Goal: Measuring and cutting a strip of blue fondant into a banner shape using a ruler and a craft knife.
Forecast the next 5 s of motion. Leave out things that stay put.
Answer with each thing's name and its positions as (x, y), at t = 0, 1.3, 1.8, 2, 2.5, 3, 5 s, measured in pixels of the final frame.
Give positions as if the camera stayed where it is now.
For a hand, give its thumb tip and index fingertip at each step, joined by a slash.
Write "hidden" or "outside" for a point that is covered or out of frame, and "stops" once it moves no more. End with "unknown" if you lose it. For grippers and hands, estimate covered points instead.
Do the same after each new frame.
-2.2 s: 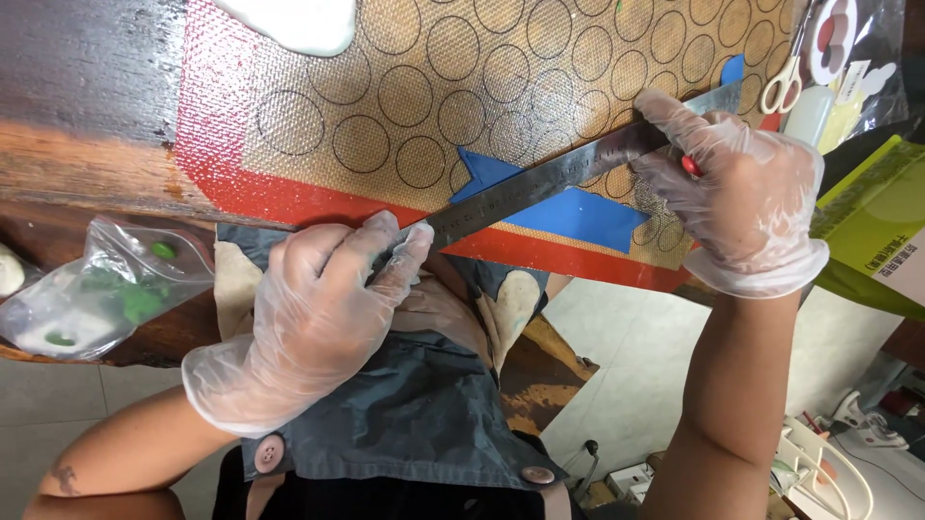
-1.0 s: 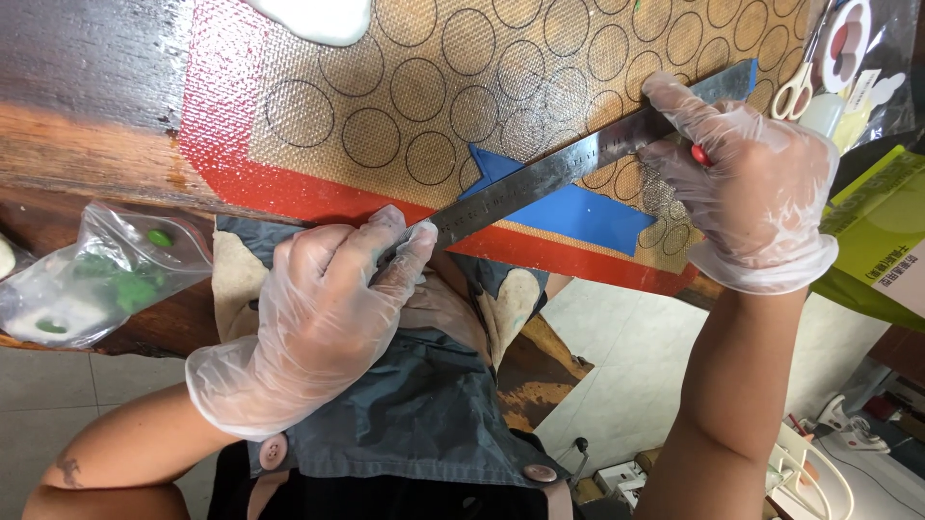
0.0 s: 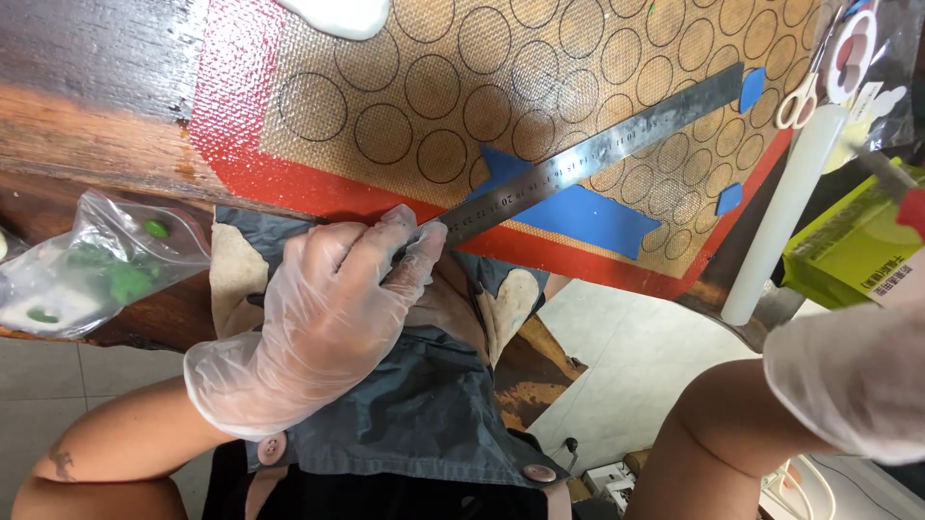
steel ruler: (546, 178) (544, 180) (545, 181) (546, 181) (544, 178) (539, 176) (569, 184)
red-handled craft knife: (908, 205) (640, 285) (654, 286) (654, 282) (636, 275) (603, 282) (764, 411)
left hand: (433, 241)/(405, 215) (439, 239)/(414, 214) (438, 237)/(417, 214) (441, 239)/(417, 212) (439, 233)/(414, 209) (436, 237)/(411, 207) (438, 275)/(459, 235)
right hand: (770, 263)/(840, 197) (681, 372)/(653, 287) (726, 363)/(673, 277) (725, 348)/(645, 277) (589, 362)/(582, 254) (562, 369)/(570, 260) (754, 429)/(715, 410)

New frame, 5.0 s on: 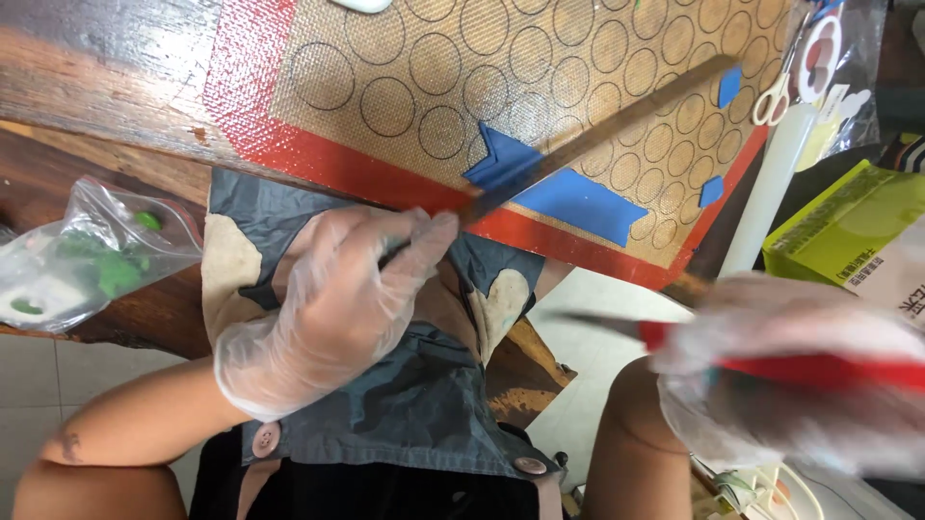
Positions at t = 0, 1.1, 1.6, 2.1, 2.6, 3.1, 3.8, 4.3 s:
steel ruler: (556, 159) (712, 251) (711, 258) (715, 260) (696, 265) (721, 262) (527, 302) (520, 274)
red-handled craft knife: (744, 361) (631, 328) (642, 329) (638, 331) (612, 338) (657, 343) (586, 348) (663, 336)
V-shaped blue fondant scrap: (486, 156) (442, 126) (443, 127) (626, 95) (733, 102) stops
left hand: (433, 252)/(453, 208) (429, 114)/(451, 88) (407, 118)/(413, 106) (610, 74)/(611, 48) (736, 43)/(689, 74) (538, 18)/(573, 10) (511, 243)/(594, 255) (408, 241)/(436, 202)
right hand: (736, 380)/(699, 363) (597, 329)/(576, 304) (606, 328)/(589, 306) (606, 332)/(589, 313) (587, 337)/(566, 319) (628, 338)/(602, 323) (586, 346)/(588, 345) (603, 335)/(640, 294)

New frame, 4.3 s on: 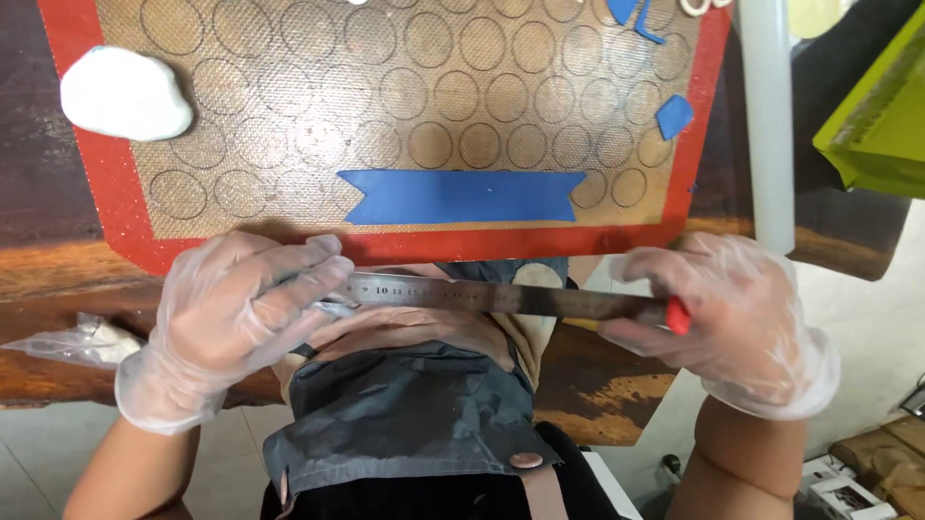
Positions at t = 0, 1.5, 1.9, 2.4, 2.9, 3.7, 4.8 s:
steel ruler: (462, 295) (451, 256) stops
red-handled craft knife: (675, 315) (649, 299) (646, 302) (647, 294) (645, 294) (659, 289) (665, 277)
left hand: (341, 298)/(338, 264) (333, 273)/(323, 236) (330, 275)/(328, 247) (333, 271)/(329, 241) (330, 269)/(309, 230) (333, 276)/(324, 239) (344, 275)/(334, 242)
right hand: (610, 326)/(628, 275) (600, 267)/(619, 235) (596, 271)/(616, 233) (599, 261)/(617, 231) (594, 261)/(613, 234) (600, 268)/(621, 233) (604, 277)/(624, 230)

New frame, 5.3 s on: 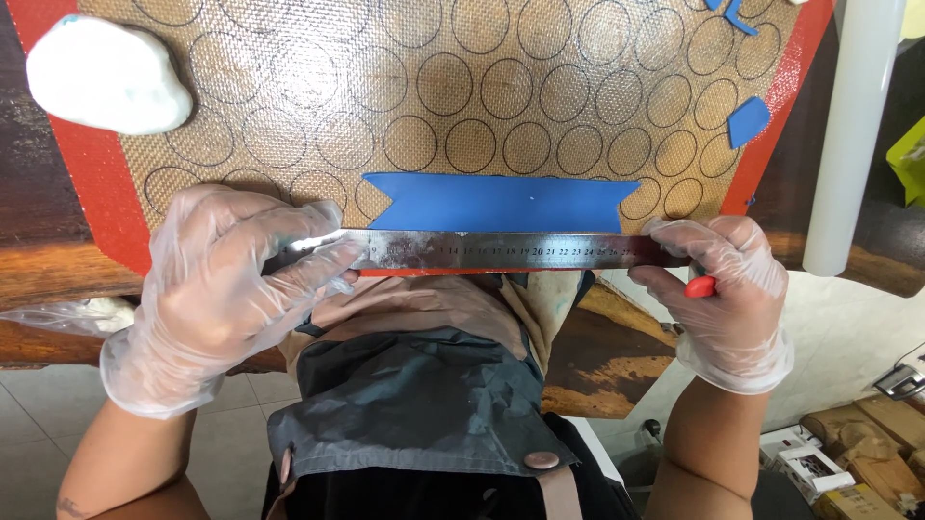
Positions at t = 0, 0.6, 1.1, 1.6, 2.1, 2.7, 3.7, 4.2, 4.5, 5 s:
steel ruler: (474, 251) (479, 251) (466, 259) (440, 257) (440, 255) (440, 255) (442, 253) stops
red-handled craft knife: (699, 286) (734, 301) (711, 353) (545, 338) (529, 327) (526, 331) (541, 335) (550, 335) stops
left hand: (354, 257)/(339, 225) (358, 272)/(356, 236) (354, 261)/(349, 238) (348, 261)/(346, 238) (351, 256)/(344, 236) (351, 244)/(334, 233) (353, 245)/(335, 233) (351, 251)/(344, 236) stops
right hand: (629, 275)/(661, 232) (664, 287)/(688, 234) (806, 409)/(801, 397) (541, 396)/(505, 318) (509, 372)/(488, 306) (498, 368)/(480, 305) (485, 368)/(481, 303) (473, 357)/(488, 316) (466, 349)/(484, 315) (469, 362)/(483, 315)

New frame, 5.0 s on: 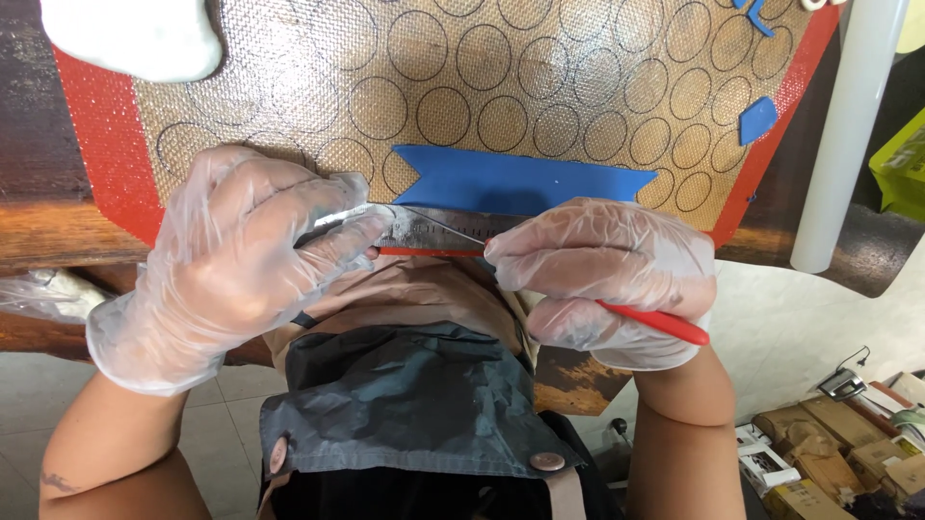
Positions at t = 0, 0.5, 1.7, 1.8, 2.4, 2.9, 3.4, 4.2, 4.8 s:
steel ruler: (470, 231) (468, 232) (475, 233) (476, 232) (479, 231) (479, 229) (477, 295) (673, 127) (710, 137)
red-handled craft knife: (593, 300) (587, 310) (632, 302) (639, 301) (665, 307) (708, 320) (661, 371) (793, 290) (780, 293)
thin blue fondant sliver: hidden hidden hidden hidden hidden hidden (413, 211) (390, 169) (528, 75)
left hand: (366, 229)/(371, 207) (368, 226)/(367, 205) (363, 228)/(369, 210) (364, 230)/(368, 208) (365, 218)/(356, 193) (359, 227)/(362, 206) (344, 287)/(353, 289) (406, 229)/(401, 161) (378, 233)/(397, 221)
right hand: (508, 333)/(520, 288) (505, 337)/(515, 293) (575, 324)/(564, 307) (585, 322)/(571, 306) (609, 337)/(601, 294) (655, 319)/(655, 274) (604, 347)/(637, 286) (757, 247)/(775, 243) (738, 263)/(764, 254)

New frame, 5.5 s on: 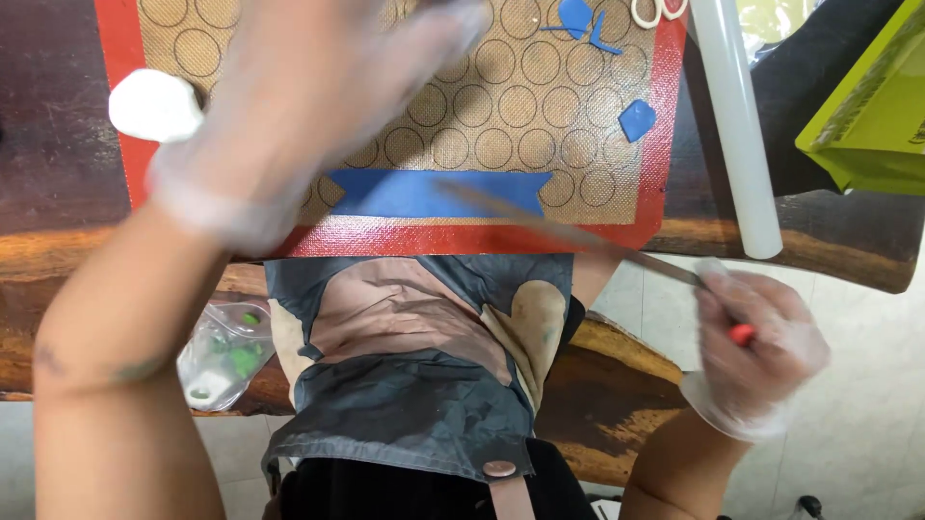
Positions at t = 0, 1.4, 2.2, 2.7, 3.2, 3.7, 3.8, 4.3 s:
steel ruler: (585, 240) (442, 254) (446, 249) stops
red-handled craft knife: (741, 332) (615, 290) (620, 287) (621, 291) (619, 283) (620, 276) (619, 276) (628, 277)
left hand: (460, 47)/(443, 50) (337, 277)/(324, 230) (335, 258)/(327, 228) stops
right hand: (695, 275)/(710, 277) (564, 261)/(583, 240) (574, 264)/(587, 233) (576, 257)/(584, 242) (571, 256)/(580, 234) (573, 256)/(584, 223) (573, 255)/(584, 223) (582, 247)/(592, 227)

